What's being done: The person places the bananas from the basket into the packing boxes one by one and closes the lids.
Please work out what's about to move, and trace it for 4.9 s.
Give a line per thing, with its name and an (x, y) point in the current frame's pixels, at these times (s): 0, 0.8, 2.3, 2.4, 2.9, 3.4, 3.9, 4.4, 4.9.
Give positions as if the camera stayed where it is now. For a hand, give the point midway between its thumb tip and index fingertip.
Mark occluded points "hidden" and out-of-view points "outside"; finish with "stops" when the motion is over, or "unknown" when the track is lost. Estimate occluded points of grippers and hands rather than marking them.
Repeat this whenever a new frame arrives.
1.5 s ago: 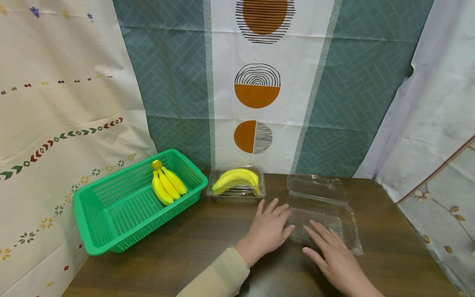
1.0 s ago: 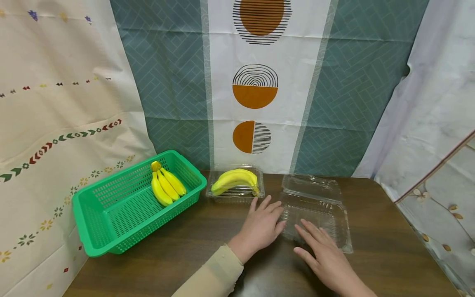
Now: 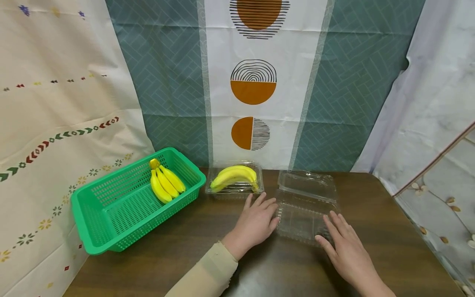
left hand: (277, 214) (276, 214) (234, 187) (229, 186) (213, 181) (199, 173) (186, 166) (176, 163) (171, 164)

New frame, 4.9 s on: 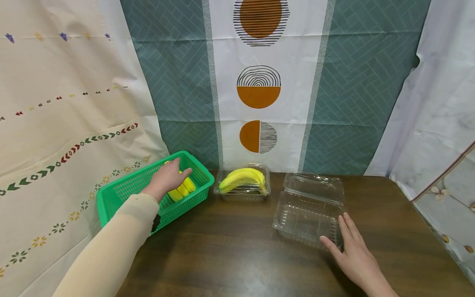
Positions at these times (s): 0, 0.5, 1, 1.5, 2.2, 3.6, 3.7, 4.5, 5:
bunch of yellow bananas: (180, 186) (180, 186) (180, 186) (179, 180) (181, 175) (179, 177) (179, 177) (173, 168) (174, 159)
left hand: (181, 164) (179, 167) (178, 174) (179, 177) (182, 181) (173, 182) (172, 182) (165, 172) (169, 161)

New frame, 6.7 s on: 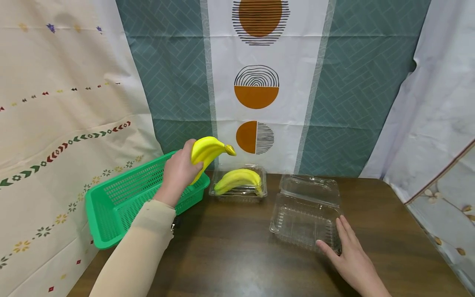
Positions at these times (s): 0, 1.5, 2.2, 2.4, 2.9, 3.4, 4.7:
bunch of yellow bananas: (207, 152) (235, 158) (251, 163) (256, 164) (268, 171) (281, 176) (307, 195)
left hand: (195, 152) (222, 159) (239, 164) (244, 166) (256, 170) (268, 177) (293, 194)

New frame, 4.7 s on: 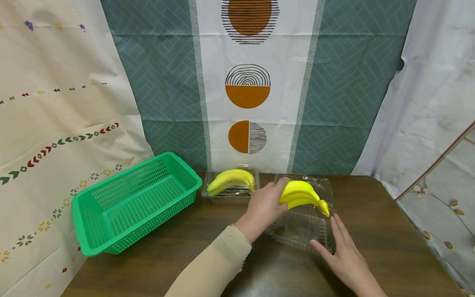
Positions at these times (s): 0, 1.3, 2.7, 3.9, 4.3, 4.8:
bunch of yellow bananas: (300, 195) (305, 207) (305, 213) stops
left hand: (286, 193) (292, 205) (294, 209) (298, 206) (292, 201) (286, 194)

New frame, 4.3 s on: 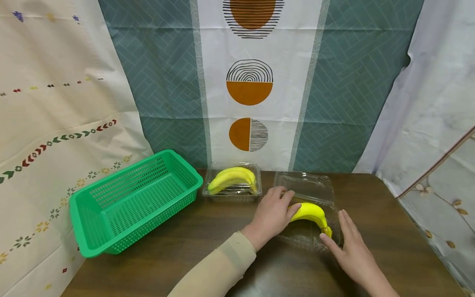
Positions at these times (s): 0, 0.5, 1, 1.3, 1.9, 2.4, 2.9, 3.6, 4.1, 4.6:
left hand: (295, 201) (289, 194) (286, 187) stops
right hand: (329, 222) (332, 211) (333, 202) (332, 200) (331, 197) (331, 197) (331, 198) (335, 195) (337, 190) (340, 186)

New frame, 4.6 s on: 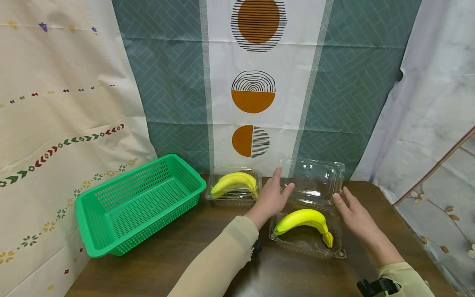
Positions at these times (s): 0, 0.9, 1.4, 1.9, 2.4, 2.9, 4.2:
bunch of yellow bananas: (306, 219) (306, 219) (306, 219) (306, 219) (306, 219) (306, 215) (311, 208)
left hand: (284, 176) (281, 173) (280, 177) (281, 182) (281, 190) (280, 194) (284, 204)
right hand: (339, 191) (343, 190) (345, 195) (347, 200) (353, 203) (353, 206) (347, 213)

